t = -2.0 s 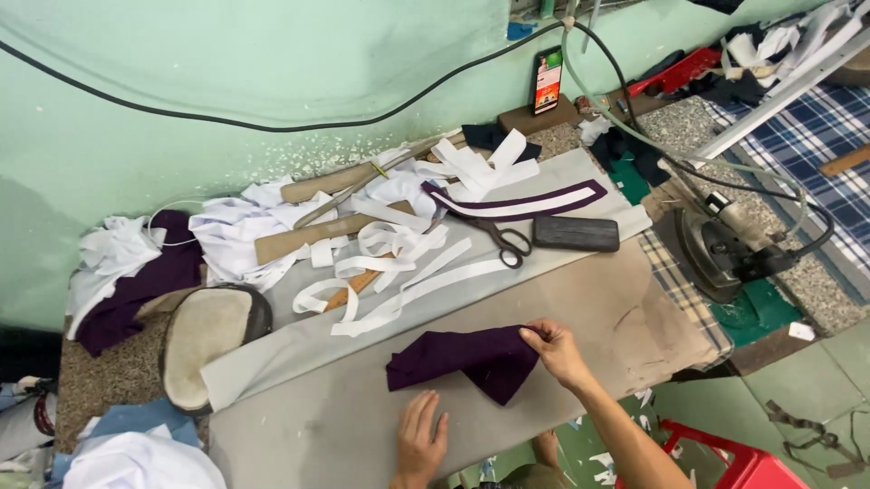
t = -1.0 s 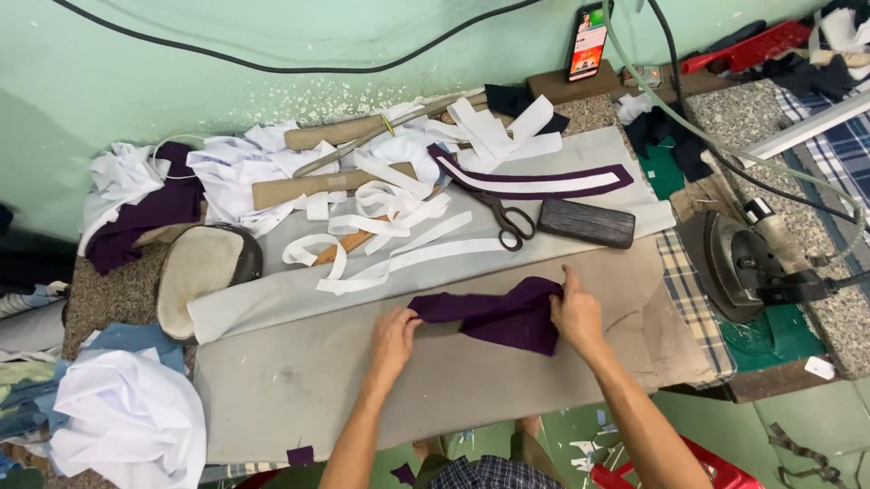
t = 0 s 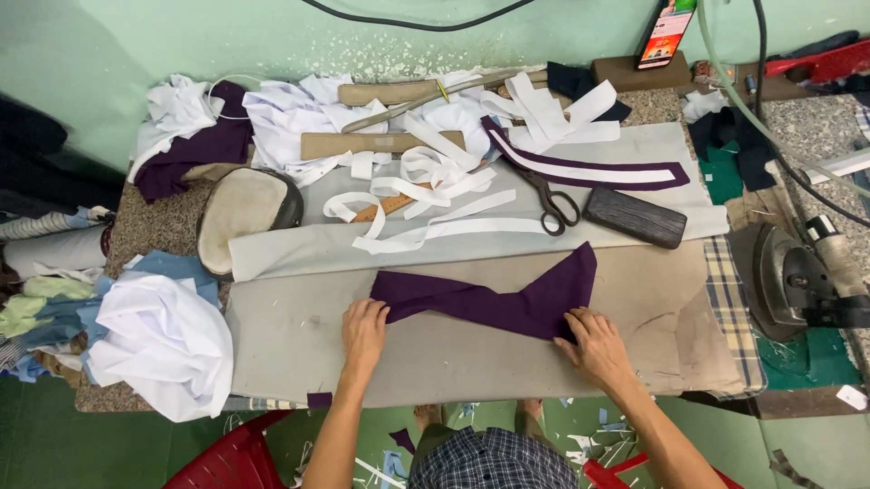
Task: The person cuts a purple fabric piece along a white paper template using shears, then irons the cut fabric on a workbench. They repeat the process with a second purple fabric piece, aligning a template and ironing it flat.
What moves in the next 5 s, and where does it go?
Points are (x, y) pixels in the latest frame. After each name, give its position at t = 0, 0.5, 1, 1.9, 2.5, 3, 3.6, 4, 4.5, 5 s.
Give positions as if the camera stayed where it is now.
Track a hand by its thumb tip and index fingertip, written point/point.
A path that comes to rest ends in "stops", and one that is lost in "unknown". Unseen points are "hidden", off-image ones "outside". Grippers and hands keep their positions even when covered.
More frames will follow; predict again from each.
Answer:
purple fabric piece: (487, 306) (490, 278) (498, 288) (480, 324) (488, 317) stops
black rectangular pressing block: (635, 217) (635, 217) (635, 217) (635, 217) (635, 217) (639, 214) (609, 295) (394, 302) (367, 299) (368, 300)
steam iron: (795, 278) (795, 278) (795, 278) (795, 278) (795, 278) (795, 278) (796, 276) (637, 284) (446, 328) (590, 323)
left hand: (387, 308)/(384, 305) (392, 249)/(389, 251) (369, 317)/(371, 312) (379, 358)/(355, 326) (469, 338)/(457, 299) (612, 228)/(644, 212) (608, 328)/(605, 292) (410, 320)/(389, 296) (365, 316)/(366, 299) (368, 316)/(365, 298)
right hand: (556, 340)/(565, 315) (605, 288)/(599, 283) (607, 319)/(603, 308) (556, 365)/(567, 337) (607, 349)/(622, 327) (811, 307)/(850, 281) (796, 254)/(809, 255) (627, 279)/(645, 259) (405, 320)/(425, 315) (579, 288)/(601, 304)

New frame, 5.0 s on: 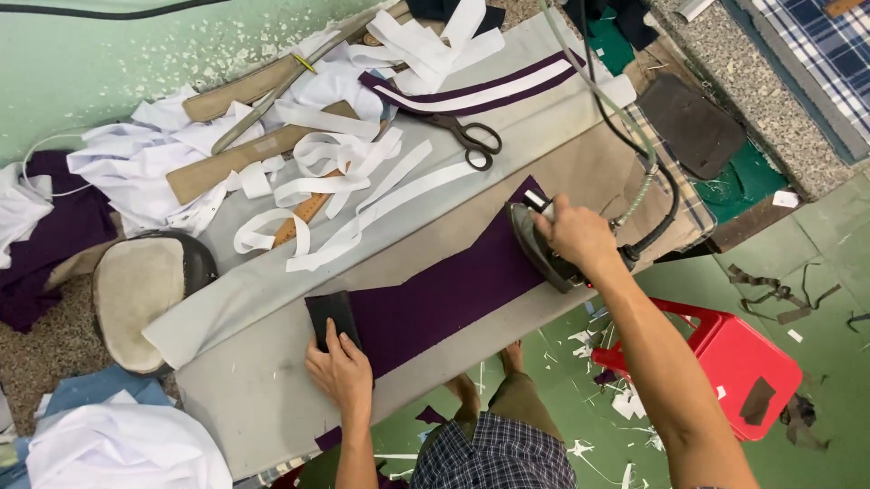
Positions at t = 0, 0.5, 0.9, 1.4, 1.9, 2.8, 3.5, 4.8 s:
black rectangular pressing block: (333, 323) (334, 326) (293, 360) (223, 412) (225, 409) (420, 313) (525, 212) (270, 386)
steam iron: (557, 242) (570, 240) (508, 262) (345, 342) (320, 359) (506, 257) (690, 126) (689, 125)
left hand: (341, 338)/(330, 321) (364, 330)/(328, 320) (320, 361)/(287, 353) (251, 410)/(213, 407) (244, 413)/(216, 408) (430, 338)/(422, 303) (547, 225)/(545, 199) (287, 383)/(261, 364)
right hand: (534, 214)/(560, 220) (546, 215)/(573, 211) (480, 266)/(493, 242) (285, 354)/(319, 329) (264, 367)/(289, 357) (474, 240)/(502, 237) (685, 78)/(711, 82) (329, 227)/(306, 228)

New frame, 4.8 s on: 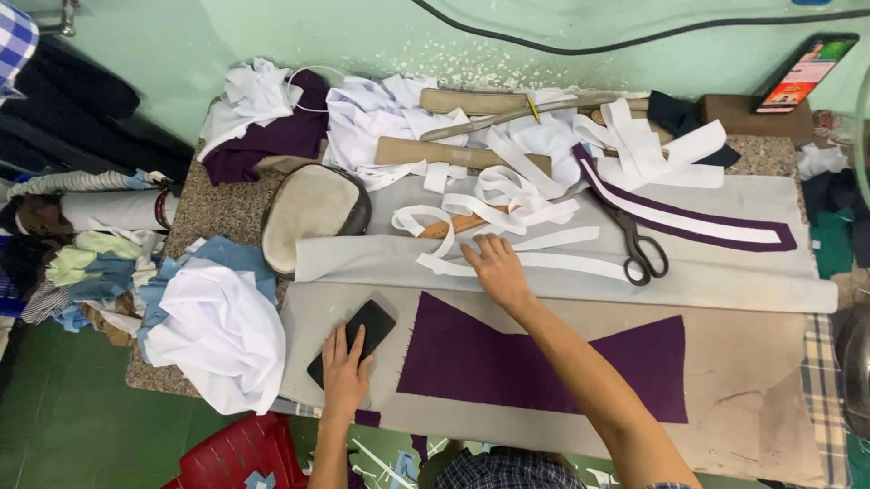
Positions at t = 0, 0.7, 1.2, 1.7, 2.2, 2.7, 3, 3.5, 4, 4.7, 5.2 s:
curved white template strip: (435, 215) (570, 248) (666, 332) (598, 352) (560, 373) (544, 376) (538, 376) (549, 373) (528, 367) stops
left hand: (369, 354)/(362, 325) (435, 339)/(421, 307) (594, 389)/(599, 378) (497, 372)/(503, 362) (469, 374)/(467, 374) (472, 357)/(460, 339) (492, 396)/(480, 360) (498, 396)/(484, 358) (467, 378)/(442, 351) (485, 395)/(475, 356) (597, 422)/(587, 378)
right hand: (481, 254)/(463, 244) (610, 275)/(612, 284) (751, 274)/(743, 275) (722, 331)/(716, 332) (664, 366)/(661, 372) (667, 388)/(679, 378) (606, 407)/(617, 374) (618, 414)/(628, 378) (616, 412)/(628, 378) (623, 412)/(640, 375) outside

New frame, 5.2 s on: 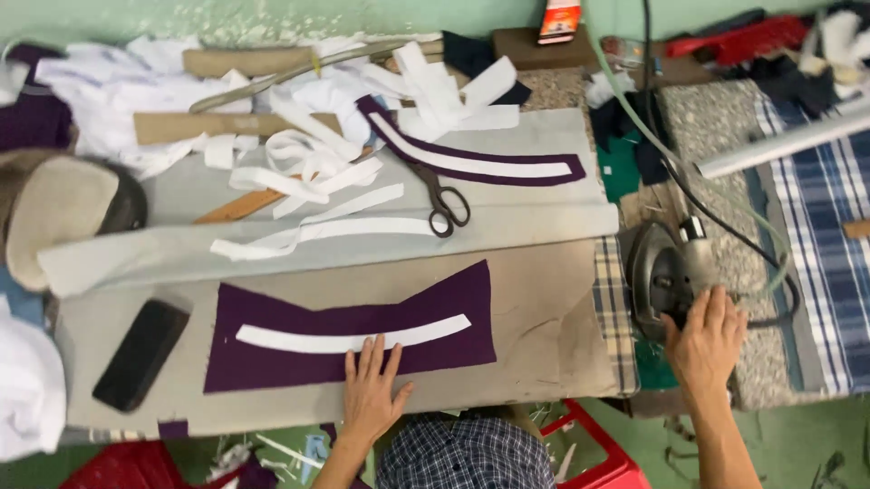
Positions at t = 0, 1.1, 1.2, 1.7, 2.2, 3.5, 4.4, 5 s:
black rectangular pressing block: (141, 355) (141, 355) (141, 355) (141, 355) (141, 355) (129, 357) (357, 418) (486, 394)
steam iron: (669, 278) (462, 318) (458, 322) (440, 328) (399, 333) (308, 332) (426, 315) (459, 309)
left hand: (414, 383)/(398, 343) (289, 380)/(256, 360) (324, 375)/(298, 346) (326, 372)/(305, 339) (285, 366)/(259, 339) (191, 347)/(153, 326) (390, 427)/(346, 417) (519, 410)/(492, 370)
right hand: (664, 315)/(705, 290) (446, 346)/(440, 306) (438, 352)/(433, 313) (413, 359)/(425, 325) (365, 362)/(380, 329) (261, 356)/(283, 326) (402, 352)/(411, 325) (440, 341)/(445, 313)

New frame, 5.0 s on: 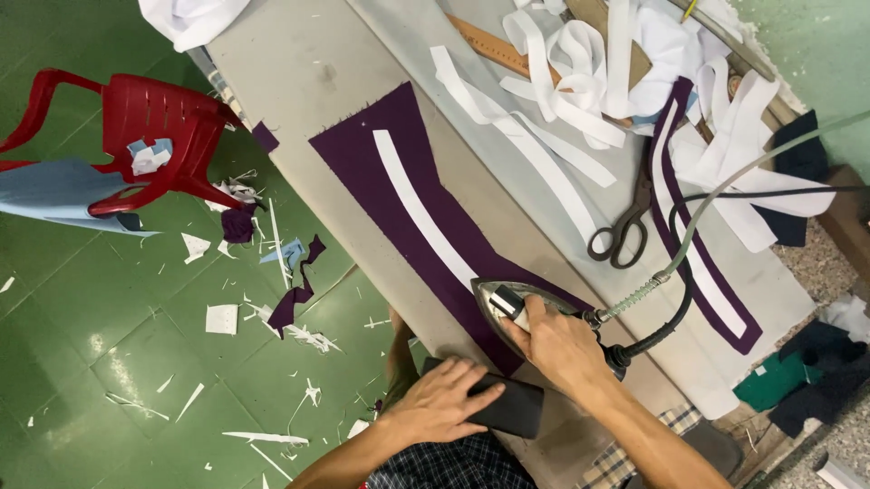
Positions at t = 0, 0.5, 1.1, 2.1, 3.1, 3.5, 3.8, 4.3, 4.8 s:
black rectangular pressing block: (489, 398) (521, 369) (479, 313) (479, 313) (477, 329) (419, 255) (432, 268) (433, 272) (351, 228)
steam iron: (537, 319) (431, 218) (412, 181) (389, 141) (394, 168) (382, 147) (377, 140) stops
left hand: (485, 431)/(502, 383) (519, 371)/(538, 362) (396, 272)/(393, 252) (297, 107)/(282, 79) (524, 359)/(516, 341) (457, 300)/(461, 279) (454, 316)/(454, 292) (462, 321)/(484, 286) (376, 300)/(400, 260)
right hand: (505, 324)/(530, 311) (406, 198)/(432, 196) (381, 164)/(420, 166) (367, 121)/(401, 132) (363, 145)/(398, 150) (354, 127)/(388, 136) (349, 118)/(382, 128) stops

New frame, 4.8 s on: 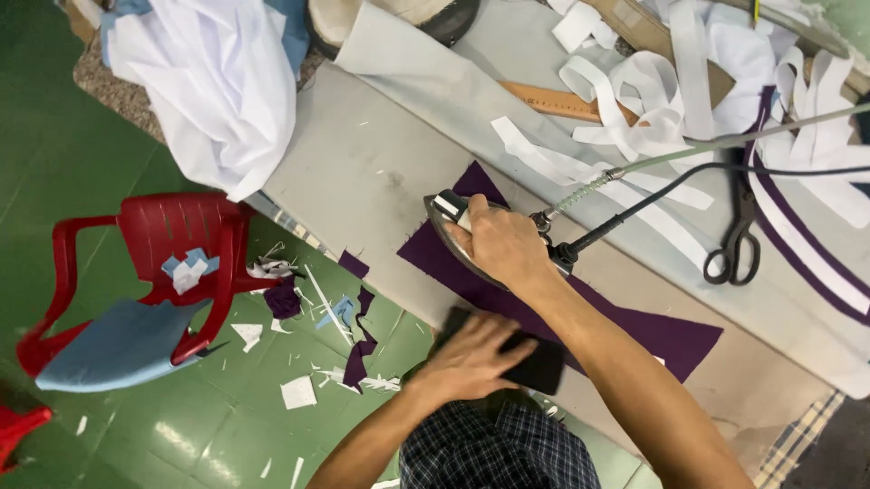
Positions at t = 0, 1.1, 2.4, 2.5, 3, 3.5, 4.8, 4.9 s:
black rectangular pressing block: (503, 350) (518, 275) (672, 371) (674, 369) (664, 362) (535, 294) (532, 277) (532, 277)
steam iron: (483, 238) (609, 342) (753, 449) (747, 442) (741, 437) (768, 434) (638, 353) (632, 348)
left hand: (522, 391)/(532, 346) (485, 295)/(516, 262) (624, 384)/(657, 353) (625, 382)/(659, 352) (614, 381)/(651, 351) (505, 313)/(543, 280) (634, 421)/(630, 412) (687, 431)/(671, 412)
right hand: (450, 228)/(480, 223) (559, 343)/(581, 330) (773, 422)/(775, 451) (770, 418)/(775, 448) (750, 412)/(759, 434) (731, 436)/(761, 419) (602, 362)/(616, 346) (588, 356)/(613, 338)

